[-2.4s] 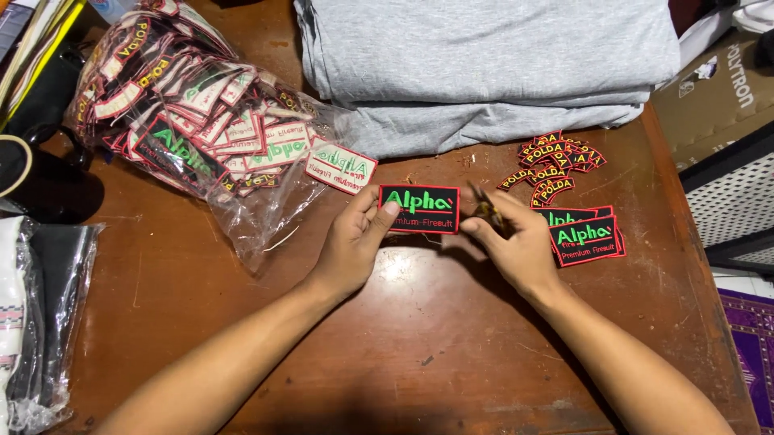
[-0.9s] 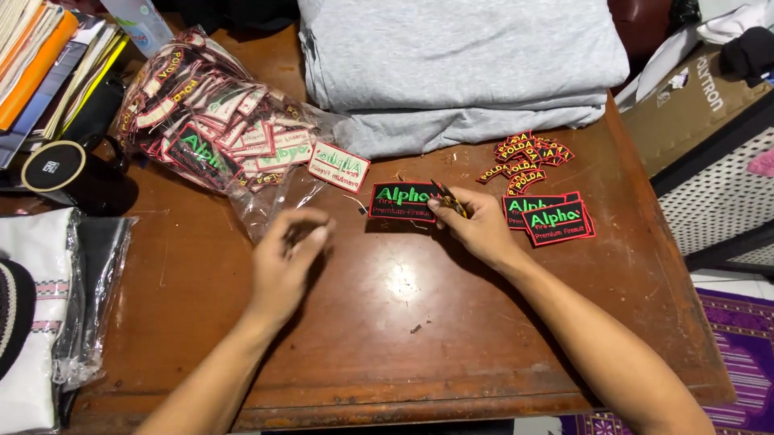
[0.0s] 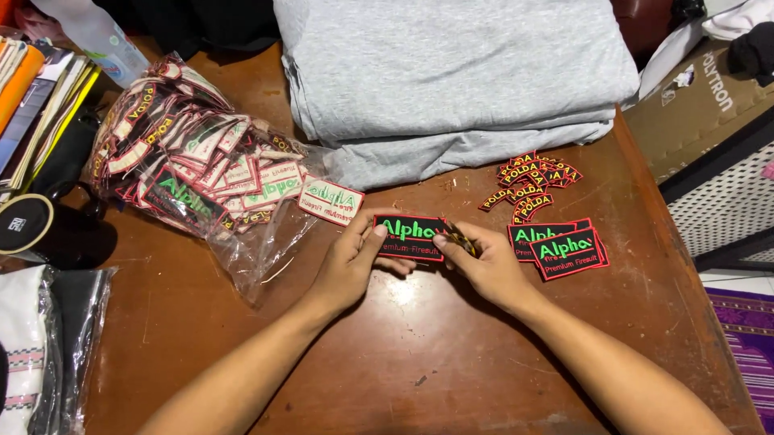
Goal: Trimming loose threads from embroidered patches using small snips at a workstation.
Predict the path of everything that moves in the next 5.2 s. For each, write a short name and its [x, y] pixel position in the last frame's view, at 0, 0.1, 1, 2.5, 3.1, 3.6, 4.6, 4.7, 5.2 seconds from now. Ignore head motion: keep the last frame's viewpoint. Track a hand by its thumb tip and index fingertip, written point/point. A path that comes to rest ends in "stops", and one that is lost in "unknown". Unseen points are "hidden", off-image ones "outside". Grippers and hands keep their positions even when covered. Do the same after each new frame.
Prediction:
black Alpha patch with red border: [409, 237] [411, 237] [405, 246] [418, 239] [425, 230] [425, 239] [425, 229] stops
small yellow-handled thread snips: [461, 238] [465, 238] [459, 256] [479, 241] [477, 230] [449, 238] [428, 253] stops
left hand: [381, 229]/[400, 212] [380, 229]/[396, 207] [414, 263]/[396, 204] [378, 226]/[396, 223] [400, 247]/[398, 204] [400, 256]/[400, 211] [401, 256]/[397, 220] [401, 256]/[395, 223] [397, 249]/[394, 222]
right hand: [438, 240]/[440, 252] [444, 236]/[445, 251] [439, 258]/[437, 266] [451, 244]/[447, 243] [440, 244]/[464, 199] [438, 254]/[424, 230] [433, 264]/[423, 236] stops

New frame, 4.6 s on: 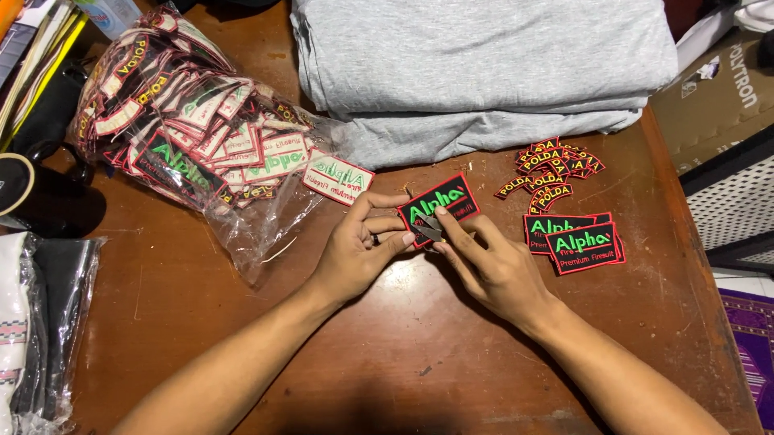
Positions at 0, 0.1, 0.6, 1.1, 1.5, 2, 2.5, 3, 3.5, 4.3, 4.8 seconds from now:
black Alpha patch with red border: [438, 210] [436, 208] [436, 206] [435, 212] [435, 213] [435, 204] [440, 211] [441, 230] [442, 234] [443, 235] [446, 224]
small yellow-handled thread snips: [440, 236] [441, 236] [439, 234] [440, 237] [440, 238] [446, 238] [454, 228] [448, 238] [447, 242] [446, 242] [492, 205]
left hand: [411, 238]/[407, 200] [411, 238]/[406, 203] [409, 231]/[404, 202] [408, 234]/[406, 204] [407, 235]/[406, 206] [407, 226]/[410, 202] [410, 233]/[411, 212] stops
right hand: [445, 247]/[436, 217] [443, 247]/[434, 217] [447, 245]/[431, 220] [449, 247]/[431, 225] [450, 245]/[433, 226] [451, 244]/[435, 227] [457, 237]/[443, 217] [454, 244]/[440, 229] [452, 245]/[437, 234] [453, 242]/[439, 237] [501, 196]/[484, 173]

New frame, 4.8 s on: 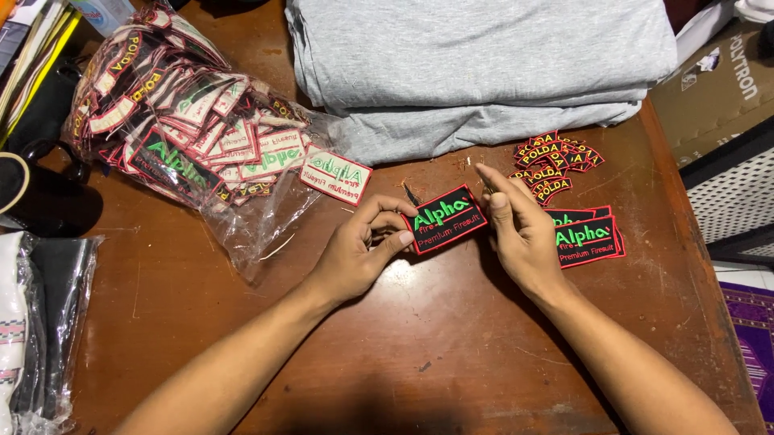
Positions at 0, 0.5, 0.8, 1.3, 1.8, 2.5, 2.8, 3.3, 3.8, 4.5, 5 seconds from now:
black Alpha patch with red border: [444, 220] [441, 220] [439, 213] [432, 211] [433, 217] [433, 218] [433, 213] [433, 215] [425, 225] [398, 211] [402, 214]
small yellow-handled thread snips: [490, 199] [507, 206] [509, 209] [458, 221] [458, 222] [455, 221] [469, 203] [479, 221] [473, 228] [455, 220] [449, 224]
left hand: [408, 235]/[412, 211] [401, 225]/[408, 198] [403, 226]/[405, 193] [401, 222]/[401, 186] [405, 226]/[405, 189] [406, 227]/[407, 190] [402, 221]/[401, 185] [399, 222]/[392, 185] [405, 238]/[405, 194] [403, 225]/[393, 190] [402, 231]/[406, 198]
right hand: [498, 191]/[481, 168] [477, 207]/[476, 201] [478, 206]/[480, 188] [450, 236]/[441, 213] [454, 237]/[441, 218] [449, 230]/[441, 217] [473, 205]/[465, 188] [457, 229]/[462, 235] [450, 236]/[453, 241] [450, 231]/[443, 204] [449, 235]/[440, 211]

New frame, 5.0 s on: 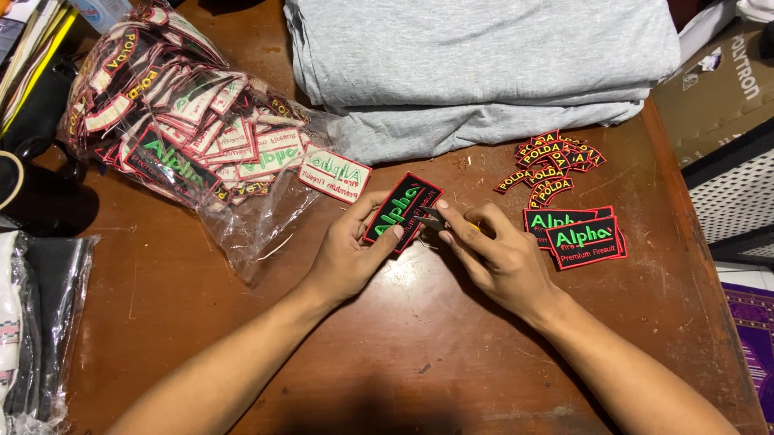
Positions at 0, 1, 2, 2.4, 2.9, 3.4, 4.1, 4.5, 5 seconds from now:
black Alpha patch with red border: [402, 214] [402, 220] [413, 220] [414, 222] [408, 212] [424, 224] stops
small yellow-handled thread snips: [450, 224] [441, 221] [452, 222] [453, 225] [448, 239] [453, 224] [453, 227] [445, 238] [496, 217]
left hand: [401, 231]/[406, 198] [407, 227]/[410, 226] [411, 225]/[419, 226] [411, 227]/[421, 229] [408, 223]/[417, 222] [417, 233]/[420, 231] [407, 227]/[420, 231] [406, 225]/[419, 230] [396, 219]/[415, 230]
right hand: [449, 235]/[441, 211] [455, 236]/[439, 217] [462, 226]/[447, 211] [461, 228]/[448, 214] [457, 236]/[444, 229] [460, 228]/[450, 216] [456, 231]/[443, 217] [454, 241]/[440, 231] [484, 229]/[477, 187]

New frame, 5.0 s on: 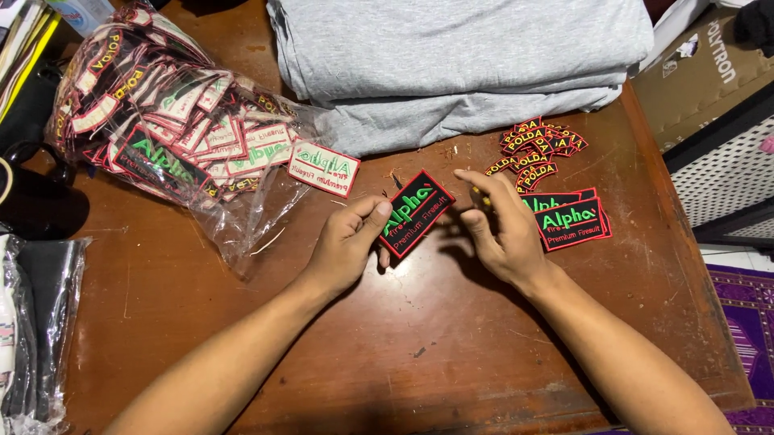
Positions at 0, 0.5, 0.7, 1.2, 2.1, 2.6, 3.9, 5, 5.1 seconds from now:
black Alpha patch with red border: [414, 215] [415, 218] [428, 195] [416, 213] [394, 191] [397, 194] [394, 192] [401, 198] [402, 198]
small yellow-handled thread snips: [480, 199] [473, 207] [488, 195] [475, 206] [434, 205] [433, 206] [424, 213] stops
left hand: [384, 207]/[404, 217] [406, 227]/[404, 208] [394, 224]/[391, 185] [411, 224]/[412, 214] [381, 200]/[399, 194] [382, 203]/[399, 194] [382, 203]/[400, 199] [394, 204]/[401, 206] [393, 206]/[401, 207]
right hand: [469, 211]/[461, 171] [441, 211]/[445, 219] [454, 196]/[458, 207] [445, 209]/[445, 216] [435, 217]/[423, 196] [435, 220]/[421, 199] stops

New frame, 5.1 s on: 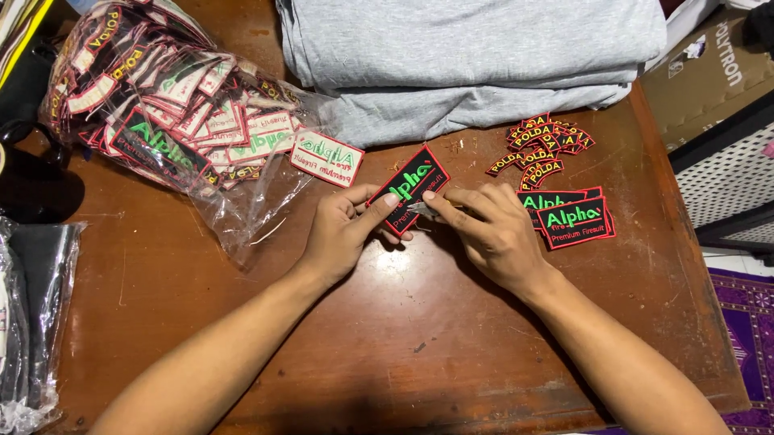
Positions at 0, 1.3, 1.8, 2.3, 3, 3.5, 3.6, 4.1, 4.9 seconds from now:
black Alpha patch with red border: [409, 191] [395, 179] [404, 184] [405, 186] [404, 185] [405, 186] [401, 180] stops
left hand: [400, 198]/[407, 200] [397, 196]/[394, 184] [403, 203]/[402, 189] stops

